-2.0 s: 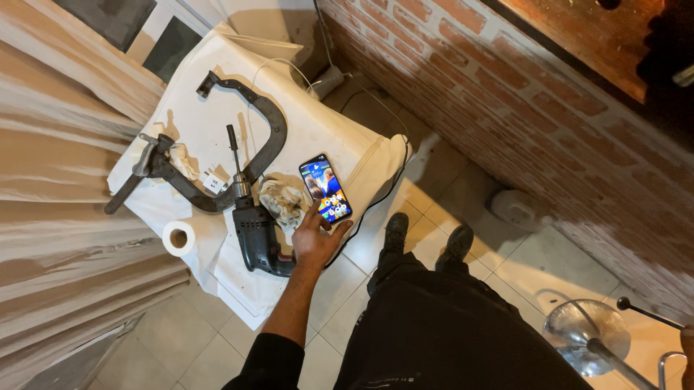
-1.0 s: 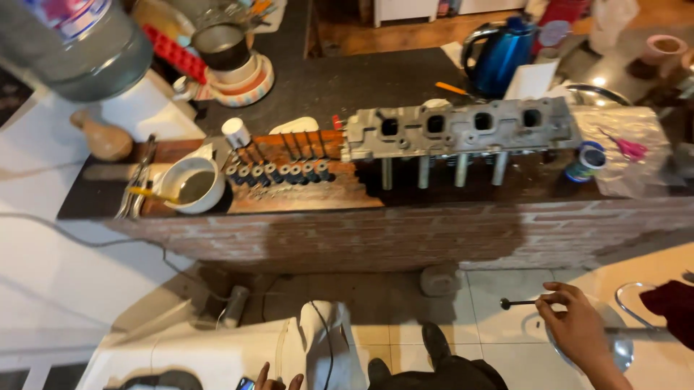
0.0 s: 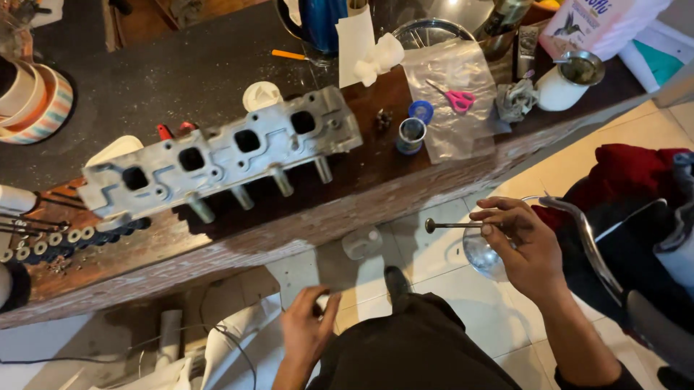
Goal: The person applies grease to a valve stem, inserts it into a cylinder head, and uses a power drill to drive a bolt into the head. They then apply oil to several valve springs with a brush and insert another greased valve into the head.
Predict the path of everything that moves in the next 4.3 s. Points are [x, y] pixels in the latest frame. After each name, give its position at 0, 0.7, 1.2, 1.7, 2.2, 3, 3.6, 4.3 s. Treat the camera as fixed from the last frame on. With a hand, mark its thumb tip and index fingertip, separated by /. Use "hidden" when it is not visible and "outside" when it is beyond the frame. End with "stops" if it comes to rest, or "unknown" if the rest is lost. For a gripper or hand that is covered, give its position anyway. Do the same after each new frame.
dark metal engine valve: [464, 225] [494, 199] [504, 174] [510, 164] [511, 161] [534, 131] [530, 132] [534, 124]
left hand: [337, 299]/[328, 291] [397, 151]/[395, 122] [397, 153]/[398, 126] [397, 157]/[396, 132] [397, 152]/[396, 135] [461, 192]/[466, 133] [478, 168]/[440, 94] [482, 178]/[452, 103]
right hand: [486, 233]/[487, 228] [515, 208]/[519, 206] [521, 182]/[525, 178] [522, 172]/[527, 167] [522, 168]/[527, 165] [553, 136]/[558, 126] [561, 128]/[563, 120] [533, 130]/[522, 121]

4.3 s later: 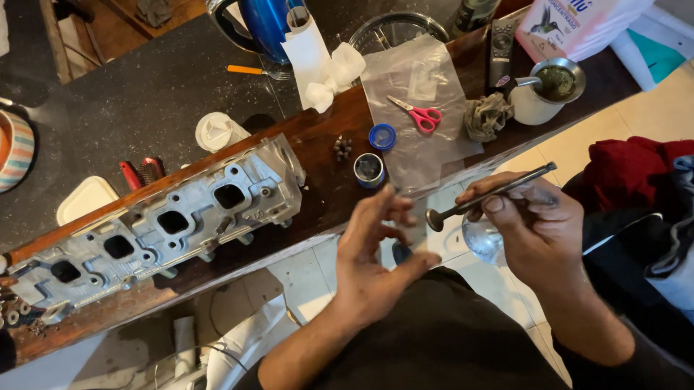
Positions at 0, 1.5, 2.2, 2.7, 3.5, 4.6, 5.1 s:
dark metal engine valve: [491, 194] [504, 190] [499, 187] [492, 187] hidden [483, 196] [477, 186]
left hand: [435, 262]/[392, 185] [446, 299]/[442, 234] [440, 268]/[443, 228] [431, 242]/[444, 219] [452, 216]/[446, 165] [442, 317]/[432, 230] [451, 302]/[436, 234]
right hand: [489, 202]/[478, 190] [499, 199]/[496, 193] [487, 197]/[512, 200] [479, 195]/[507, 202] [432, 231]/[442, 224] [477, 204]/[472, 198] [474, 193]/[474, 197]

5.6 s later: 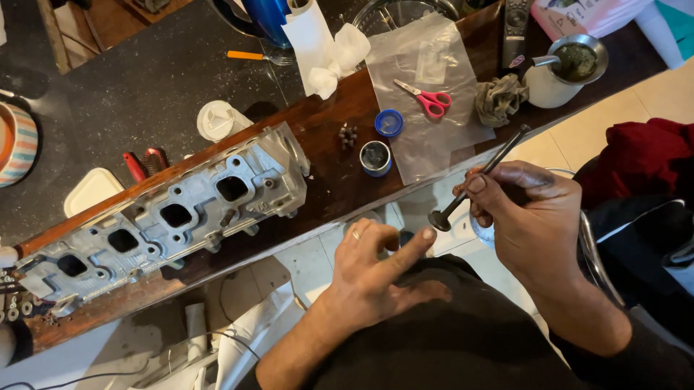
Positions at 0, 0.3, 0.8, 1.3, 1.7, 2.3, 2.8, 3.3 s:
dark metal engine valve: [481, 174] [482, 173] [469, 163] [188, 172] outside [10, 336] outside outside
left hand: [449, 288]/[437, 233] [444, 284]/[433, 232] [360, 297]/[336, 267] [260, 377]/[229, 360] outside outside outside outside
right hand: [478, 181]/[476, 182] [478, 180]/[474, 182] [471, 173]/[467, 161] [199, 156]/[193, 158] outside [18, 339]/[14, 336] outside outside

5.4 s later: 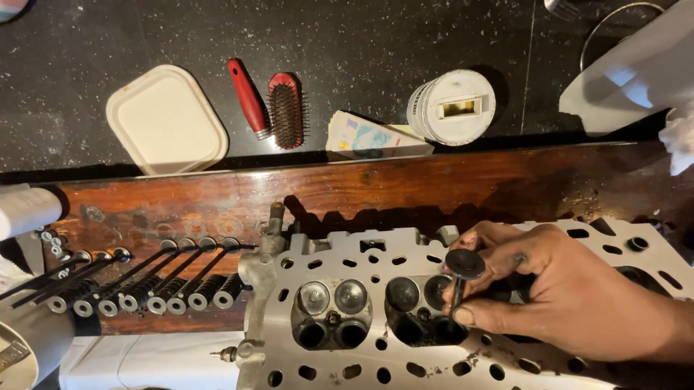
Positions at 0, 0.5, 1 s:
dark metal engine valve: [458, 291] [448, 274] [444, 310]
right hand: [460, 322]/[453, 320] [455, 310]/[458, 303] outside/[462, 261]

